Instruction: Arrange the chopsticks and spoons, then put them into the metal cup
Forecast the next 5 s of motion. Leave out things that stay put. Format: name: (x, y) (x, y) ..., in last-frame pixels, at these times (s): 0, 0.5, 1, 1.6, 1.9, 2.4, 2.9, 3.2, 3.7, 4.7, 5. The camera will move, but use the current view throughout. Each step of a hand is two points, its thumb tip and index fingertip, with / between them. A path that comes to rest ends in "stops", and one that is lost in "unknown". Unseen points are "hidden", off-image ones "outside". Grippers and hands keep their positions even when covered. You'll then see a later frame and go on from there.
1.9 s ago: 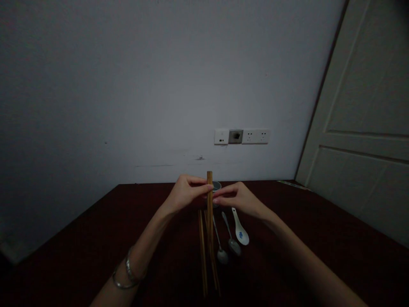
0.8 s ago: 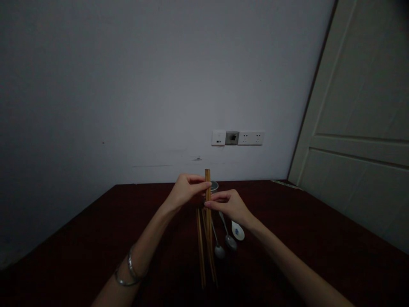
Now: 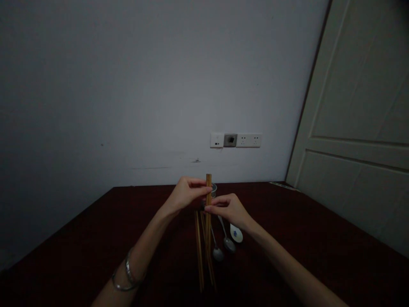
pair of wooden chopsticks: (208, 214) (209, 213) (208, 213) (209, 215) (210, 215) (208, 214) (210, 215) (209, 213) (212, 190) (206, 178) (206, 181)
left hand: (212, 190)/(214, 190) (212, 190)/(213, 190) (212, 191)/(214, 189) (214, 193)/(217, 190) (214, 193)/(217, 192) (211, 191)/(213, 191) (213, 192)/(215, 194) (212, 189)/(214, 190) (199, 169)/(201, 169) (189, 192)/(190, 198) (189, 193)/(190, 199)
right hand: (207, 209)/(206, 209) (207, 208)/(206, 208) (218, 197)/(214, 191) (213, 185)/(209, 180) (213, 184)/(209, 181) (213, 207)/(208, 204) (208, 209)/(208, 211) (208, 206)/(208, 210) (211, 182)/(210, 185) (206, 171)/(206, 173) (205, 175)/(205, 178)

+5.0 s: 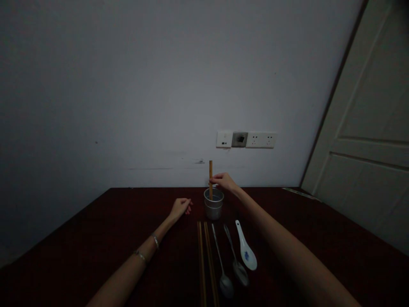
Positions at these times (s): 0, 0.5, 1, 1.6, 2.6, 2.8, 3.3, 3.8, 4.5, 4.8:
left hand: (191, 199)/(192, 206) (191, 199)/(192, 206) (190, 200)/(192, 206) (189, 202)/(192, 206) (183, 200)/(185, 203) (183, 204)/(184, 207) (190, 223)/(188, 228) (199, 234)/(194, 238) (205, 240)/(199, 237) (206, 240)/(200, 236)
right hand: (210, 180)/(210, 182) (209, 182)/(209, 184) (209, 182)/(209, 184) (216, 182)/(216, 183) (262, 224)/(259, 217) (262, 226)/(260, 218) stops

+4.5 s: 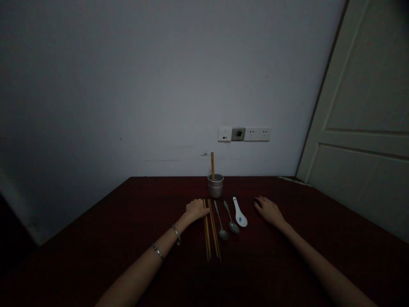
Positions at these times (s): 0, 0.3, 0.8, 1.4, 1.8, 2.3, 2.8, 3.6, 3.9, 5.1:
pair of wooden chopsticks: (207, 229) (207, 229) (205, 214) (210, 193) (211, 194) (212, 193) (212, 191) (214, 194) (212, 195) (217, 196)
left hand: (208, 210)/(203, 209) (209, 209)/(204, 208) (208, 193)/(204, 194) (212, 174)/(208, 179) (214, 176)/(210, 182) (214, 177)/(210, 181) (215, 174)/(211, 175) (214, 169)/(217, 170) (215, 170)/(217, 172) (222, 177)/(225, 181)
right hand: (256, 203)/(255, 198) (255, 204)/(255, 199) (255, 204)/(255, 199) (255, 204)/(256, 198) (239, 190)/(236, 180) (210, 192)/(207, 189) (210, 187)/(207, 188) (211, 193)/(208, 195) (210, 194)/(208, 196) (219, 169)/(216, 165)

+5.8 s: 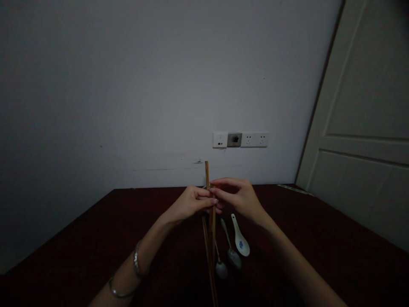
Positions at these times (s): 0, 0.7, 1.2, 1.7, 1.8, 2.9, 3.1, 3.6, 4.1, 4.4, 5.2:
pair of wooden chopsticks: (212, 223) (211, 224) (207, 218) (204, 217) (204, 217) (205, 220) (210, 215) (218, 165) (214, 173) (212, 180) (212, 184)
left hand: (218, 202)/(222, 207) (218, 202)/(221, 205) (211, 192)/(214, 197) (208, 189)/(210, 193) (208, 189)/(210, 193) (210, 192)/(210, 181) (196, 181)/(198, 172) (173, 200)/(176, 198) (173, 203)/(175, 202) stops
right hand: (213, 191)/(211, 186) (226, 184)/(220, 179) (213, 215)/(209, 215) (203, 212)/(204, 216) (202, 212)/(204, 216) (203, 214)/(207, 217) (209, 205)/(210, 209) (218, 160)/(218, 162) (214, 170)/(214, 172) (212, 176)/(212, 178) (212, 180)/(212, 183)

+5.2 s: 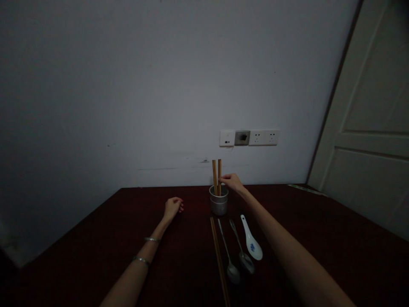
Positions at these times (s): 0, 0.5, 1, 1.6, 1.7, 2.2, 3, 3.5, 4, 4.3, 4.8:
left hand: (181, 202)/(183, 202) (181, 201)/(183, 202) (181, 202)/(183, 202) (181, 201)/(183, 202) (181, 201)/(183, 202) (181, 202)/(183, 203) (183, 202)/(184, 203) (205, 218)/(201, 225) unknown
right hand: (219, 180)/(219, 182) (218, 180)/(218, 182) (218, 181)/(218, 182) (218, 183)/(218, 180) (218, 182)/(218, 180) (251, 194)/(250, 194) (266, 213)/(264, 207) stops

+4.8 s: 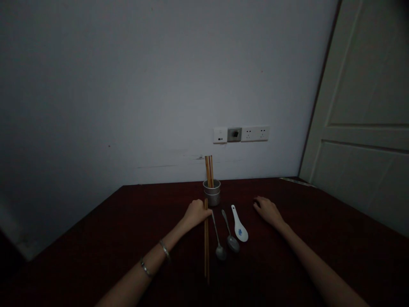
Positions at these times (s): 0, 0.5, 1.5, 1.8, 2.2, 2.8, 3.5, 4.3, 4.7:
pair of wooden chopsticks: (206, 240) (207, 210) (210, 204) (213, 200) (212, 205) (211, 206) (198, 159) (205, 166) (204, 174)
left hand: (209, 210)/(205, 215) (209, 182)/(205, 190) (213, 184)/(206, 189) (211, 178)/(209, 177) (213, 183)/(214, 184) (211, 185)/(213, 187) (198, 144)/(198, 145) (205, 152)/(205, 154) (205, 162)/(205, 163)
right hand: (255, 204)/(253, 200) (238, 183)/(235, 178) (207, 201)/(202, 201) (210, 199)/(206, 197) (210, 203)/(204, 201) (209, 206)/(205, 201) (260, 193)/(259, 195) (257, 194)/(255, 197) (257, 195)/(254, 198)

